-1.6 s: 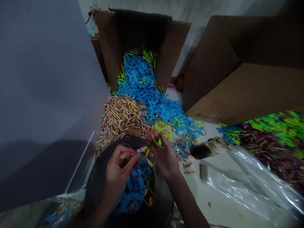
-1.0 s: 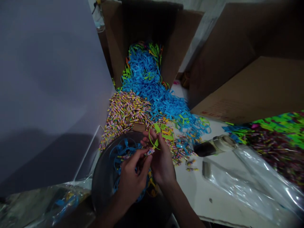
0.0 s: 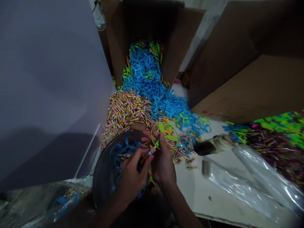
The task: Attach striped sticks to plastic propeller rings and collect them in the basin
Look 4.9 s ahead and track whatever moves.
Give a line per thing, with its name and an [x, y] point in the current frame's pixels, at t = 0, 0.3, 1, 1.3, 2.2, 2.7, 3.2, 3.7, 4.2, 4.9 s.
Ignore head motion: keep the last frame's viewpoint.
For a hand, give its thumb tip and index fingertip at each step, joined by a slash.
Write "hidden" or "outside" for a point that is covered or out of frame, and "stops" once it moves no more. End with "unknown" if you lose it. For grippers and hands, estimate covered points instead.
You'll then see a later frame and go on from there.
green propeller ring: [160, 134] [160, 134] [148, 157] [148, 157] [148, 157] [148, 157] [148, 157] [148, 157] [148, 157] hidden
striped stick: [149, 153] [149, 152] [133, 156] [133, 156] [133, 156] [133, 156] [133, 156] [133, 156] hidden hidden
yellow propeller ring: hidden hidden hidden hidden [175, 119] [163, 131] [162, 135] [159, 138] [155, 141] [151, 143]
striped stick: hidden hidden hidden hidden [157, 126] [140, 129] [138, 134] [136, 138] [133, 141] [131, 144]
left hand: [150, 157]/[151, 154] [149, 157]/[153, 153] [129, 139]/[131, 140] [133, 122]/[131, 119] [153, 131]/[153, 129] [143, 133]/[144, 131] [143, 137]/[143, 138] [142, 139]/[142, 142] [142, 140]/[139, 146] [140, 144]/[136, 151]
right hand: [161, 131]/[152, 130] [159, 133]/[149, 132] [178, 144]/[178, 138] [175, 140]/[174, 136] [174, 125]/[167, 124] [156, 135]/[155, 135] [154, 136]/[153, 136] [151, 139]/[150, 141] [148, 142]/[147, 142] [145, 144]/[144, 146]

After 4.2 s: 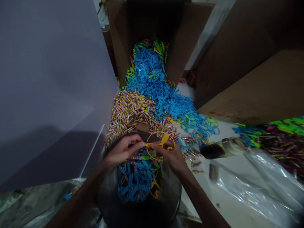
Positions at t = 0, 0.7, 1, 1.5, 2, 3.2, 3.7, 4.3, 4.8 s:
yellow propeller ring: [160, 146] [155, 147] [147, 153] [149, 175] stops
striped stick: [137, 144] [135, 147] [135, 152] hidden hidden hidden hidden [133, 175] [133, 175]
blue propeller ring: hidden hidden hidden hidden hidden [160, 115] [164, 113] [160, 122] [164, 148]
striped stick: hidden hidden hidden hidden hidden [139, 121] [141, 119] [144, 121] [142, 135]
left hand: [146, 142]/[143, 148] [144, 146]/[140, 153] [136, 160]/[140, 150] [140, 158]/[146, 142] [143, 124]/[142, 120] [145, 122]/[145, 124] [147, 117]/[147, 117] [148, 121]/[149, 119] [154, 136]/[152, 137]
right hand: [152, 144]/[151, 144] [149, 146]/[148, 148] [144, 163]/[141, 146] [162, 138]/[155, 138] [153, 115]/[153, 112] [158, 114]/[159, 111] [170, 100]/[168, 102] [164, 117]/[164, 117] [159, 141]/[161, 145]

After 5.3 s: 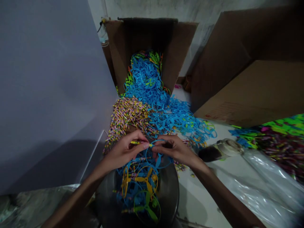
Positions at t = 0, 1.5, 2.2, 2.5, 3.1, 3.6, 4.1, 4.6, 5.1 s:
blue propeller ring: hidden hidden [156, 120] [156, 124] [155, 146] [157, 157] [153, 160] [154, 167] [153, 169]
striped stick: hidden hidden [141, 119] [138, 123] [136, 133] [136, 145] [133, 147] [134, 152] [133, 154]
right hand: [152, 148]/[155, 153] [149, 136]/[149, 130] [162, 115]/[163, 117] [156, 121]/[158, 121] [150, 141]/[153, 144] [146, 153]/[150, 158] [144, 156]/[149, 161] [145, 161]/[149, 166] [144, 164]/[149, 169]

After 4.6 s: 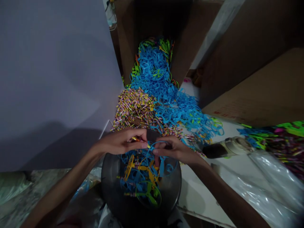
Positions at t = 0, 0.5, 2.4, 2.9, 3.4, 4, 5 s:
blue propeller ring: hidden hidden [166, 114] [172, 115] [166, 134] [167, 143] [163, 156]
striped stick: hidden hidden hidden [146, 116] [151, 118] [147, 130] [144, 140]
left hand: [147, 145]/[144, 147] [146, 148]/[143, 148] [148, 120]/[147, 117] [151, 115]/[152, 114] [158, 119]/[155, 121] [156, 131]/[151, 133] [152, 145]/[149, 145]
right hand: [152, 152]/[155, 157] [150, 154]/[154, 159] [167, 116]/[165, 111] [168, 112]/[165, 111] [163, 127]/[165, 126] [158, 137]/[161, 143] [155, 150]/[157, 156]

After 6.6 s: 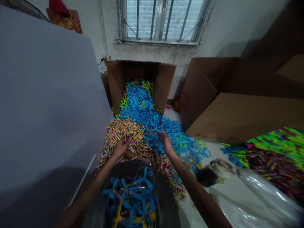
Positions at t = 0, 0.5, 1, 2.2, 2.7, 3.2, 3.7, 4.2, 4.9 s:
blue propeller ring: [155, 139] [156, 139] [151, 142] [156, 161] [147, 174] [144, 184] hidden hidden hidden
striped stick: [127, 140] [129, 144] [139, 144] [138, 163] [130, 178] hidden hidden hidden hidden
blue propeller ring: hidden hidden hidden hidden hidden hidden [147, 143] [150, 154] [148, 151]
striped stick: hidden hidden hidden hidden hidden hidden [133, 145] [135, 151] [140, 168]
left hand: [132, 140]/[132, 142] [133, 144]/[132, 142] [142, 143]/[139, 144] [139, 166]/[141, 165] [134, 171]/[133, 174] [128, 155]/[127, 151] [133, 144]/[134, 143] [135, 150]/[134, 152] [145, 167]/[144, 166]
right hand: [159, 131]/[158, 131] [163, 130]/[162, 130] [154, 140]/[154, 140] [147, 157]/[148, 159] [172, 147]/[157, 149] [143, 159]/[141, 153] [148, 145]/[149, 143] [150, 151]/[152, 154] [153, 147]/[145, 147]

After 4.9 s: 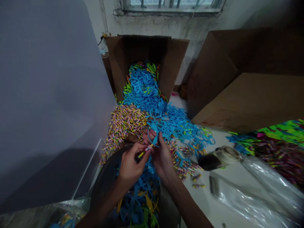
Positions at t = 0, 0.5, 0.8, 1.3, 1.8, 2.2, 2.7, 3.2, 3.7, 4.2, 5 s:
blue propeller ring: hidden hidden hidden hidden hidden [169, 129] [162, 139] [158, 149] [159, 151] [157, 155] hidden
striped stick: hidden hidden hidden hidden hidden hidden [144, 134] [141, 143] [140, 149] [139, 152] hidden
right hand: [158, 132]/[150, 132] [155, 138]/[149, 140] [156, 139]/[149, 141] [159, 136]/[150, 135] [157, 135]/[161, 130] [169, 126]/[166, 127] [159, 137]/[160, 139] [153, 144]/[153, 144] [151, 149]/[153, 149] [150, 152]/[150, 153] [154, 129]/[155, 126]

